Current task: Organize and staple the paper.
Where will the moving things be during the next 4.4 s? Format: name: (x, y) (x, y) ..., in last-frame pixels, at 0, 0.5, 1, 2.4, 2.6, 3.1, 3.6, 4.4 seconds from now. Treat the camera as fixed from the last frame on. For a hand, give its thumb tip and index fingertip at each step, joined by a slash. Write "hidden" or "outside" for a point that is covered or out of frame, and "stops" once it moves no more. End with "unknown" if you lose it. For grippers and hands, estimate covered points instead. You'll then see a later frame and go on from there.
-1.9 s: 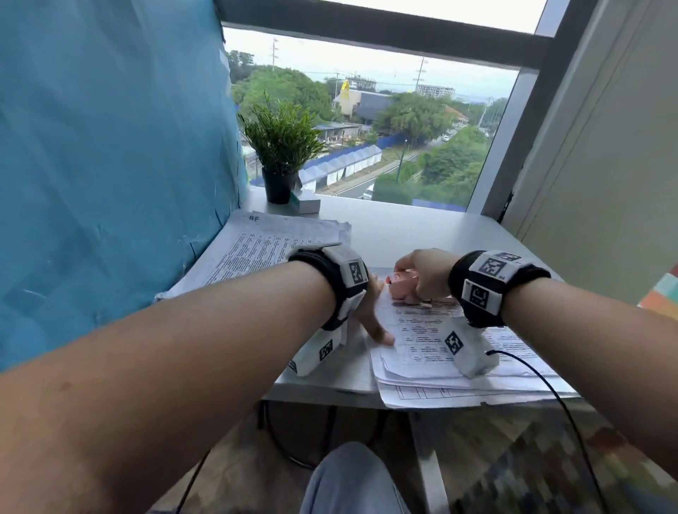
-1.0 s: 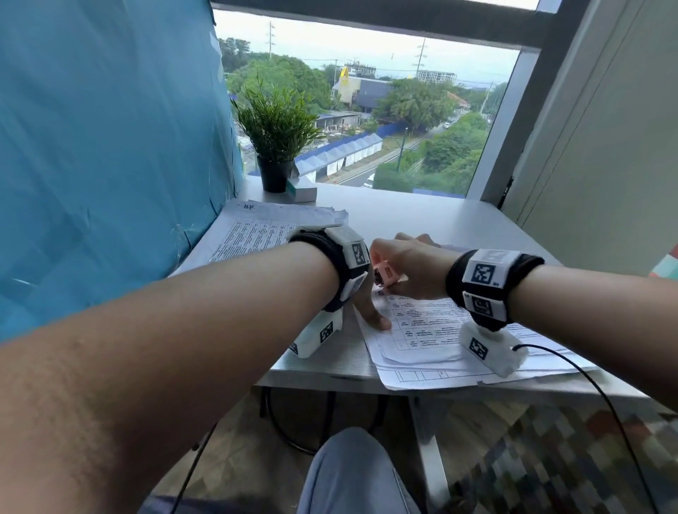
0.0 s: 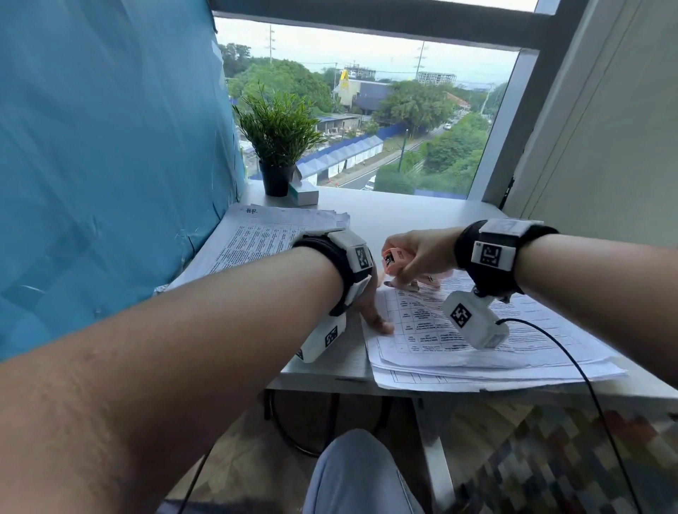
pink stapler: (405, 267) (440, 276) (502, 297) stops
left hand: (389, 326)/(369, 285) (387, 331)/(380, 263) (386, 333)/(379, 264) (400, 345)/(360, 290) (399, 335)/(382, 307) (390, 342)/(391, 311) (398, 355)/(386, 309) (382, 340)/(391, 302)
right hand: (396, 284)/(389, 268) (412, 293)/(415, 275) (425, 308)/(444, 281) (415, 291)/(424, 300) (438, 311)/(447, 315) (508, 506)/(513, 499) outside outside

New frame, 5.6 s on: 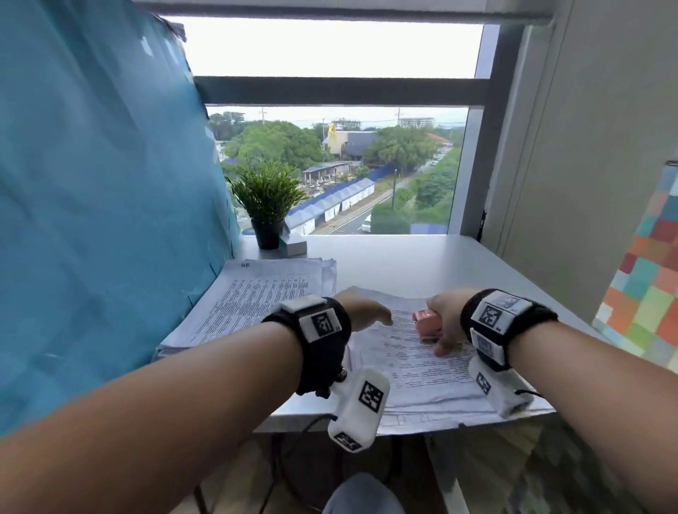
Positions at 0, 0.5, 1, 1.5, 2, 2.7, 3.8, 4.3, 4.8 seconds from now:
pink stapler: (429, 324) (429, 322) (471, 315) (476, 314) (484, 311) (484, 311) (480, 265) (415, 178) (402, 181)
sheaf of printed sheets: (429, 358) (433, 357) (364, 264) (397, 250) (410, 266) (412, 255) (384, 299) (415, 344) (429, 356)
left hand: (393, 317)/(369, 315) (388, 327)/(389, 327) (325, 190)/(324, 205) (359, 163)/(339, 125) (376, 233)/(371, 222) (389, 243)/(382, 229) (340, 274)/(345, 282) (367, 306)/(372, 318) (374, 312)/(372, 334)
right hand: (432, 359)/(438, 321) (432, 351)/(437, 318) (461, 330)/(473, 311) (429, 215)/(439, 218) (435, 224)/(451, 216) (438, 229)/(452, 217) (460, 245)/(471, 257) (431, 129)/(431, 146) (419, 135)/(411, 156)

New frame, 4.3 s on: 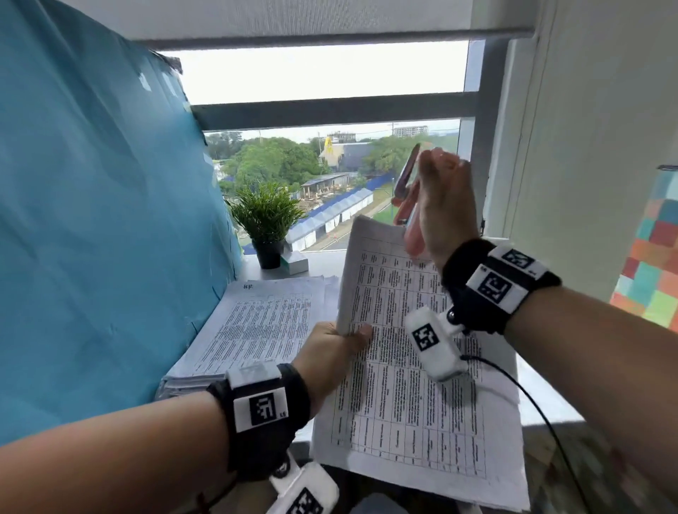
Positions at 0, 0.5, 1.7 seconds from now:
pink stapler: (410, 201) (397, 206) (375, 301)
sheaf of printed sheets: (422, 360) (436, 373) (285, 316)
left hand: (371, 326)/(376, 338) (378, 332)/(377, 354) (265, 330)/(252, 295)
right hand: (423, 151)/(424, 165) (412, 157)/(406, 177) (372, 289)/(374, 289)

